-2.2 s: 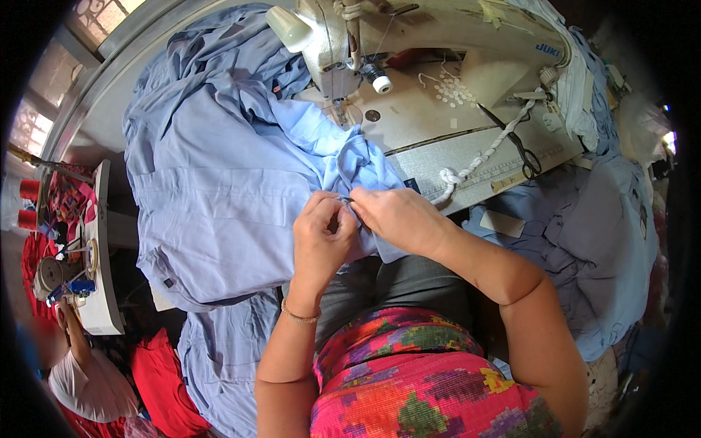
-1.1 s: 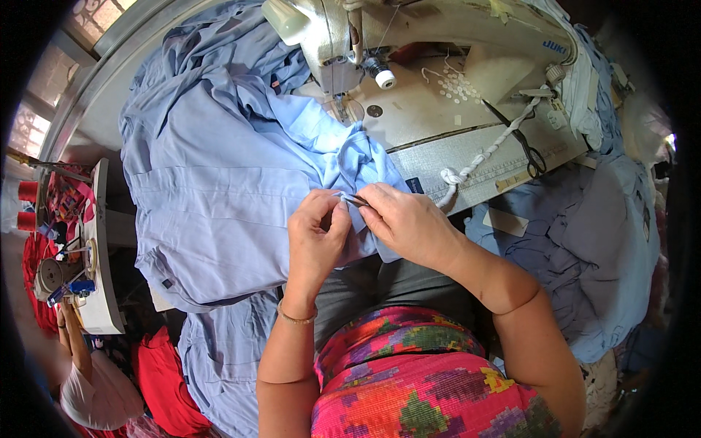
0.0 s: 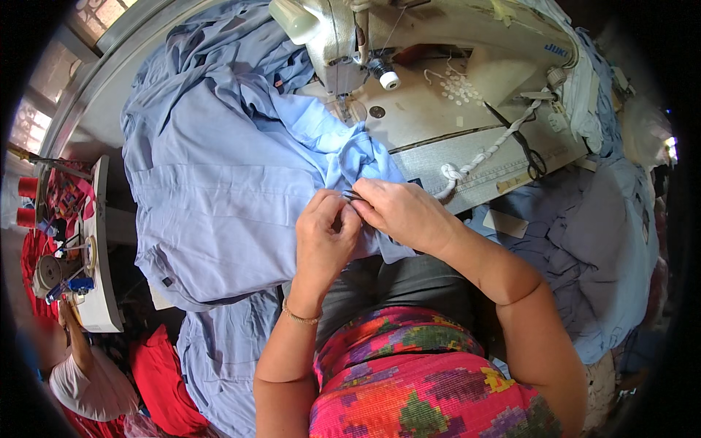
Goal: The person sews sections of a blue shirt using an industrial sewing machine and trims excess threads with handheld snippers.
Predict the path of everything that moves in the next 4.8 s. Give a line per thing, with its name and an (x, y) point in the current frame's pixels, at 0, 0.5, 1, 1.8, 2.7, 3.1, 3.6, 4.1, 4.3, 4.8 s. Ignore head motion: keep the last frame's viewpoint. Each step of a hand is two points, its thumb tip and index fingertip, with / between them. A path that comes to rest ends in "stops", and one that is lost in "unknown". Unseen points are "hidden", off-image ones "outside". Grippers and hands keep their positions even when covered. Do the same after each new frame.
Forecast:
thread snippers on a white cord: (358, 197) (365, 201) (379, 190) (463, 83) (379, 184) (377, 193) (375, 187) (373, 193) (369, 212) (365, 210)
left hand: (348, 208)/(346, 209) (342, 201)/(340, 203) (343, 200)/(342, 199) (332, 197)/(332, 203) (331, 212)/(327, 215) (346, 217)/(341, 211) (341, 215)/(339, 215) (344, 207)/(347, 208) stops
right hand: (359, 206)/(366, 197) (364, 209)/(369, 198) (365, 199)/(360, 179) (453, 90)/(457, 80) (357, 209)/(348, 168) (361, 208)/(348, 170) (359, 209)/(348, 177) (373, 206)/(371, 188) (372, 222)/(370, 208) (370, 218)/(372, 209)

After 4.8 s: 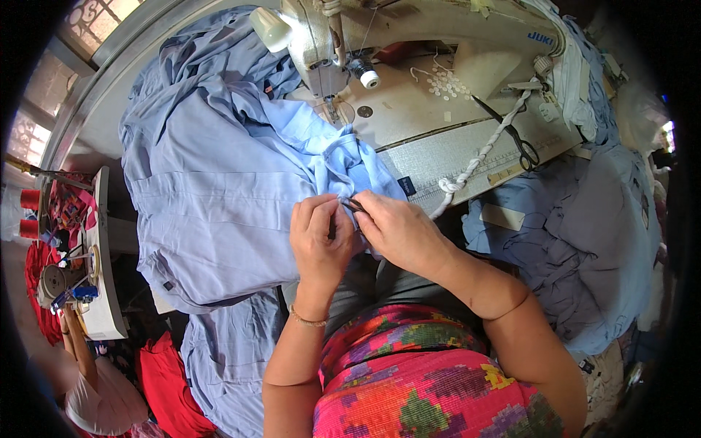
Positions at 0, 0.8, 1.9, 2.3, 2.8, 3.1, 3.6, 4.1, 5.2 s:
thread snippers on a white cord: (356, 207) (357, 208) (349, 205) (348, 202) (347, 204) (349, 206) (350, 205) (351, 200) (367, 190)
right hand: (361, 215)/(362, 206) (359, 215)/(360, 207) (360, 217)/(362, 208) (359, 214)/(360, 204) (358, 214)/(360, 207) (356, 213)/(361, 208) (353, 215)/(359, 206) (353, 213)/(359, 205) (354, 208)/(340, 172)

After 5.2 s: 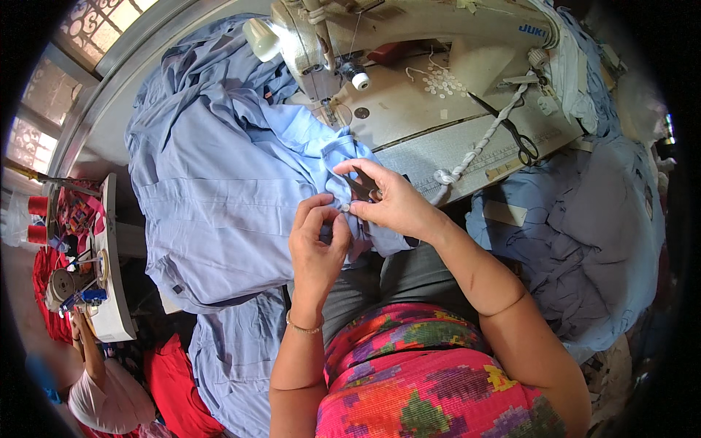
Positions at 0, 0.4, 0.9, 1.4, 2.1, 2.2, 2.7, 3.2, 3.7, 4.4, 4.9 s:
light blue shirt: (257, 204) (258, 202) (258, 201) (257, 200) (252, 202) (255, 200) (256, 201) (255, 202) (255, 203) (240, 203) (230, 199)
thread snippers on a white cord: (366, 189) (367, 192) (374, 183) (363, 205) (359, 205) (360, 203) (357, 203) (350, 195) (348, 190) (333, 170) (322, 171)
left hand: (341, 217)/(337, 215) (341, 213)/(343, 212) (341, 210)/(347, 212) (347, 203)/(347, 198) (344, 207)/(340, 204) (346, 207)/(342, 203) (343, 203)/(340, 202) (338, 197)/(337, 203) (333, 197)/(333, 202) (320, 189)/(323, 194) (302, 189)/(308, 193)
right hand: (353, 208)/(338, 173) (354, 211)/(341, 178) (356, 201)/(352, 174) (369, 212)/(364, 199) (366, 213)/(368, 204) (367, 212)/(369, 204) (366, 212)/(367, 204) (360, 203)/(363, 198) (350, 196)/(360, 193) (326, 183)/(321, 169) (310, 178)/(310, 163)

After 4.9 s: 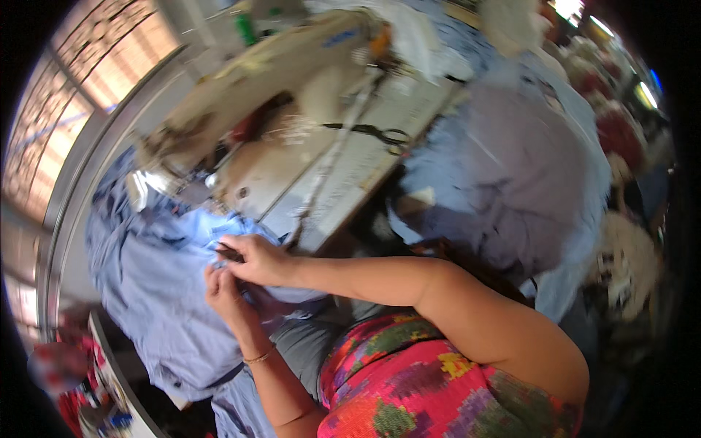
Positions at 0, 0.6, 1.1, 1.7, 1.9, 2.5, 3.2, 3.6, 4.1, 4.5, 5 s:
light blue shirt: (181, 301) (187, 298) (196, 298) stops
thread snippers on a white cord: (231, 254) (241, 249) (253, 240) (259, 246) (257, 241) (257, 257) stops
left hand: (228, 273)/(234, 274) (234, 268)/(238, 276) (254, 265)/(258, 267) (255, 266)/(260, 269) (253, 267)/(258, 268) (256, 262)/(259, 262) stops
right hand: (225, 264)/(220, 252) (231, 261)/(227, 248) (257, 251)/(250, 238) (262, 256)/(255, 251) (260, 257)/(260, 254) (271, 260)/(271, 252) stops

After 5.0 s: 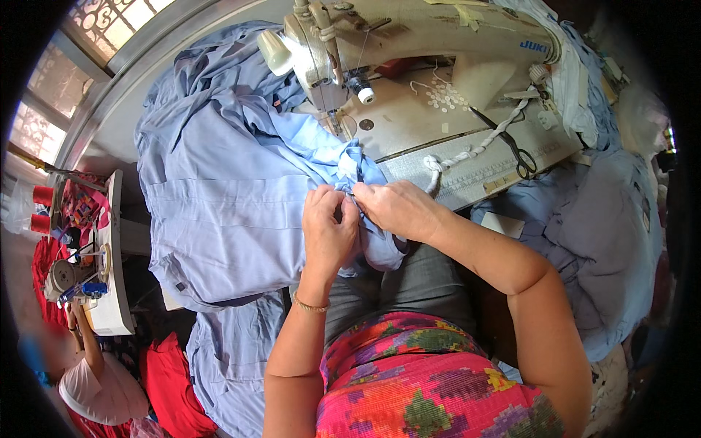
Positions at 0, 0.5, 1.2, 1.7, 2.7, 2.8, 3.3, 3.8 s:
thread snippers on a white cord: (354, 195) (361, 182) (381, 158) (413, 157) stops
brown leather handbag: hidden hidden hidden hidden (512, 324) (512, 324) (501, 325) (485, 324)
left hand: (347, 200)/(343, 202) (345, 199)/(342, 198) (323, 177)/(331, 173) (348, 178)/(351, 176) (314, 187)/(321, 172) (309, 187)/(315, 173) (307, 180)/(310, 168) (308, 178)/(311, 163)
right hand: (363, 201)/(366, 195) (352, 193)/(350, 176) (377, 164)/(374, 144) (354, 174)/(357, 169) (527, 301)/(522, 299) (529, 326)/(527, 320) (485, 349)/(489, 330) (475, 343)/(482, 329)

